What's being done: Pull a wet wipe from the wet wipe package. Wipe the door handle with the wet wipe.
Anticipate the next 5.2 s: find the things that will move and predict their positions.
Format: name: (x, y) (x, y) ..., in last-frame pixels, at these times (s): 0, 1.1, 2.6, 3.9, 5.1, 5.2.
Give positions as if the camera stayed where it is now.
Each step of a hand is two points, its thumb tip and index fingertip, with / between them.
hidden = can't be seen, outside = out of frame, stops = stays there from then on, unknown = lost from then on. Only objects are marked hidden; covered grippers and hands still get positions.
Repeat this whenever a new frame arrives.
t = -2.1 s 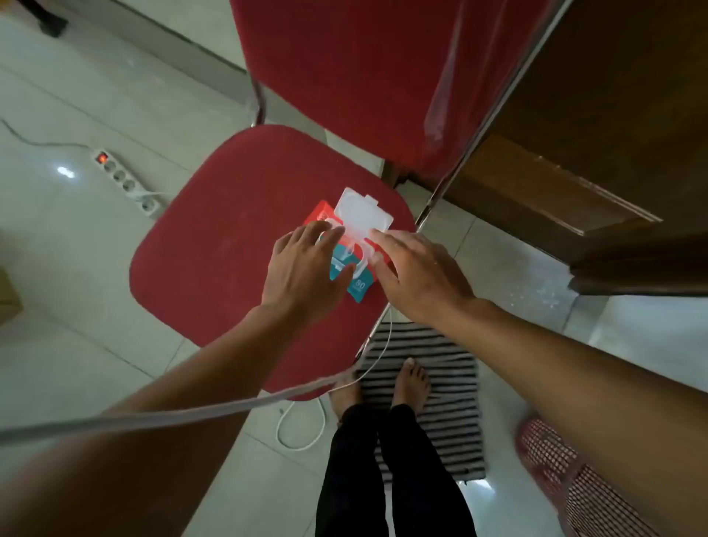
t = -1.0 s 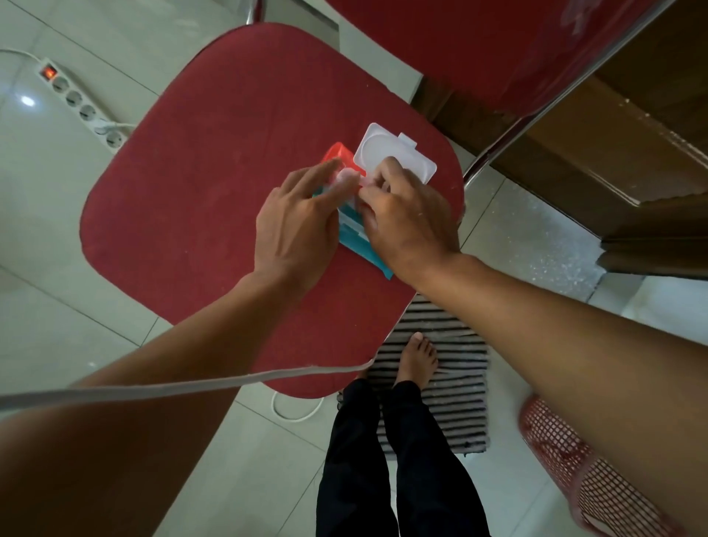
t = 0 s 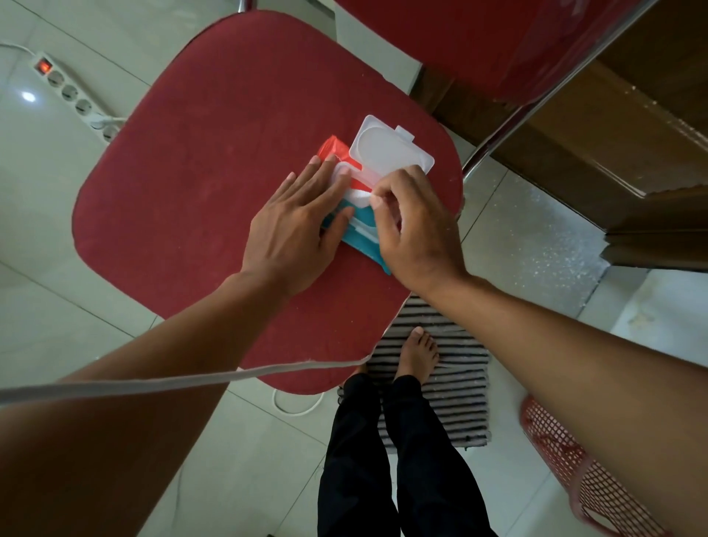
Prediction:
white wet wipe: (361, 198) (377, 201) (433, 195) hidden hidden hidden
left hand: (342, 206)/(341, 161) (354, 207)/(350, 164) (367, 203)/(361, 169) unknown
right hand: (377, 193)/(378, 195) (396, 204)/(398, 204) (495, 185)/(488, 174) unknown

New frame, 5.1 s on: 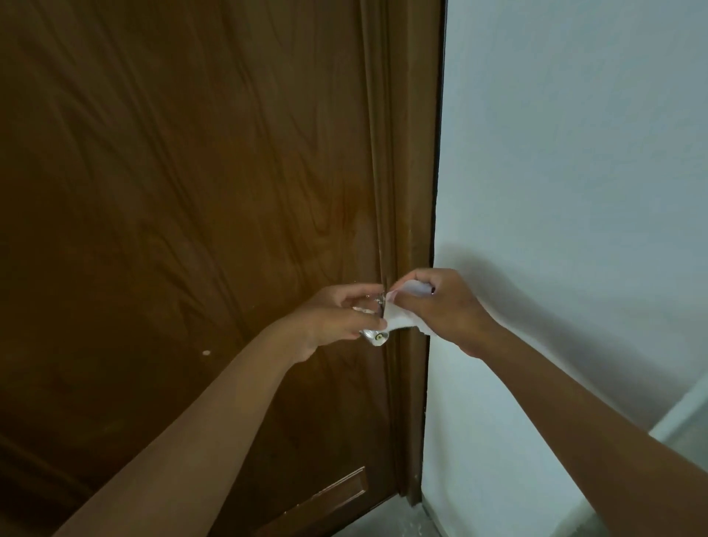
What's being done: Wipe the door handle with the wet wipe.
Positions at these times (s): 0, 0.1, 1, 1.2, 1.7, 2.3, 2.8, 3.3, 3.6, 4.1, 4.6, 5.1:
white wet wipe: (405, 310) (394, 311) (364, 318) (364, 319) (366, 316) (364, 319) (368, 326) (360, 337) (355, 322) (359, 321) (370, 324) (369, 342)
left hand: (385, 326)/(387, 291) (392, 319)/(395, 291) (358, 313)/(359, 317) (359, 308)/(357, 306) (325, 300)/(339, 269) (330, 295)/(341, 266) stops
right hand: (389, 290)/(389, 290) (380, 287)/(381, 285) (380, 304)/(380, 293) (369, 320)/(367, 308) (376, 315)/(378, 306) (370, 313)/(372, 307) (365, 322)/(374, 314) (354, 338)/(353, 328) (361, 324)/(364, 314) (360, 326)/(359, 309) (367, 315)/(367, 308) (381, 318)/(370, 324)

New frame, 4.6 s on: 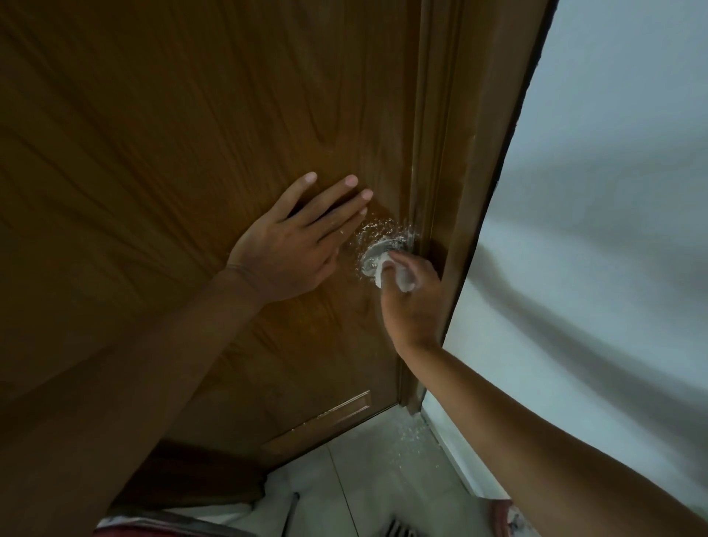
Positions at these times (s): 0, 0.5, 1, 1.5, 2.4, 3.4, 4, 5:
white wet wipe: (393, 272) (389, 294) (393, 292) (395, 273) (396, 267) (380, 276) (387, 257) (383, 255)
right hand: (389, 261)/(388, 251) (406, 264)/(391, 271) (406, 265)/(380, 273) (399, 254)/(390, 261) (392, 256)/(398, 251) (374, 278)/(383, 263) (407, 256)/(394, 265) (389, 255)/(394, 256)

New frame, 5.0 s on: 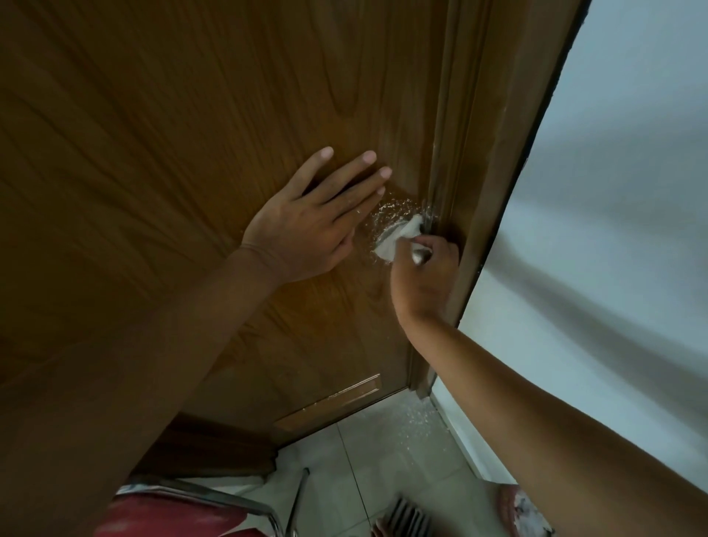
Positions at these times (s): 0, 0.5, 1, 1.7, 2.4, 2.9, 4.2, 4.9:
white wet wipe: (398, 238) (397, 242) (409, 236) (394, 244) (400, 246) (387, 257) (403, 253) (385, 256)
right hand: (405, 238)/(410, 239) (389, 240)/(397, 236) (403, 238)/(407, 232) (386, 244)/(399, 237) (404, 235)/(403, 238) (387, 260)/(392, 246) (378, 248)/(391, 238) (384, 242)/(405, 236)

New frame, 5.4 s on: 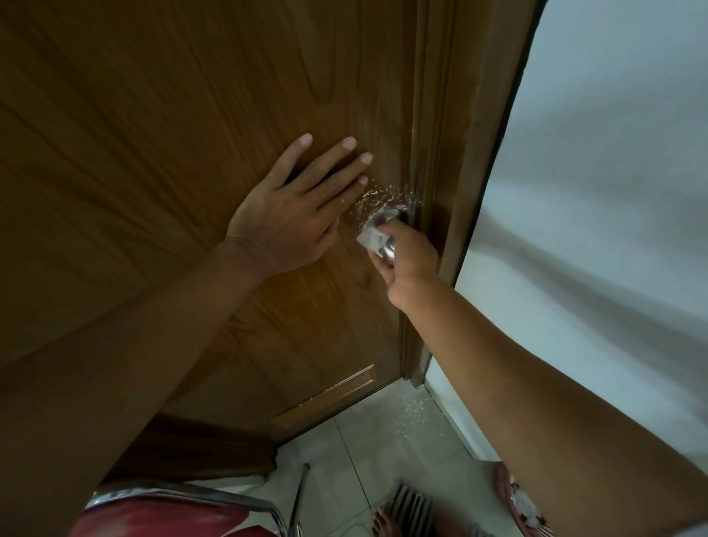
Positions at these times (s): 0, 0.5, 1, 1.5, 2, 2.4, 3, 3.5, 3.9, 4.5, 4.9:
white wet wipe: (374, 237) (375, 236) (371, 247) (394, 220) (398, 210) (391, 202) (362, 215) (364, 212) (368, 209) (360, 230) (365, 227)
left hand: (339, 204)/(361, 161) (328, 201)/(352, 150) (328, 202)/(353, 149) (327, 200)/(354, 148) (329, 201)/(355, 150) (330, 203)/(355, 151) (323, 203)/(336, 138) (324, 204)/(338, 138) (326, 204)/(344, 140) (340, 199)/(359, 138) (337, 209)/(355, 153)
right hand: (374, 225)/(388, 224) (375, 224)/(389, 224) (377, 226)/(389, 222) (406, 214)/(412, 207) (406, 209)/(407, 195) (394, 196)/(395, 185) (362, 214)/(361, 208) (367, 216)/(362, 208) (375, 209)/(373, 201) (358, 231)/(357, 225) (359, 228)/(359, 219)

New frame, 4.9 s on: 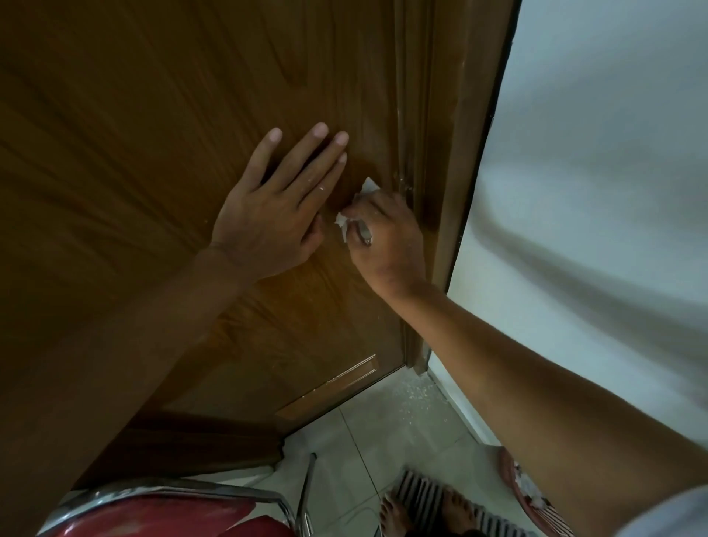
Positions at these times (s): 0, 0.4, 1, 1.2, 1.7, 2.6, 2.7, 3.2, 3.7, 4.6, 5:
white wet wipe: (354, 217) (388, 184) (395, 187) (393, 182) (391, 147) (386, 160) (384, 136) (380, 130) (377, 196) (362, 211) (355, 219)
left hand: (323, 200)/(337, 140) (347, 183)/(365, 120) (352, 182)/(369, 120) (352, 183)/(367, 121) (346, 178)/(359, 113) (326, 202)/(345, 142) (327, 193)/(343, 131) (332, 180)/(350, 113) (327, 188)/(343, 125) (328, 202)/(342, 143) (336, 221)/(340, 166)
right hand: (348, 218)/(348, 209) (391, 181)/(393, 179) (397, 185)/(397, 187) (397, 180)/(397, 179) (399, 144)/(398, 143) (391, 155)/(390, 152) (395, 132)/(394, 128) (400, 126)/(398, 121) (380, 192)/(382, 189) (356, 207)/(356, 200) (350, 213)/(349, 209)

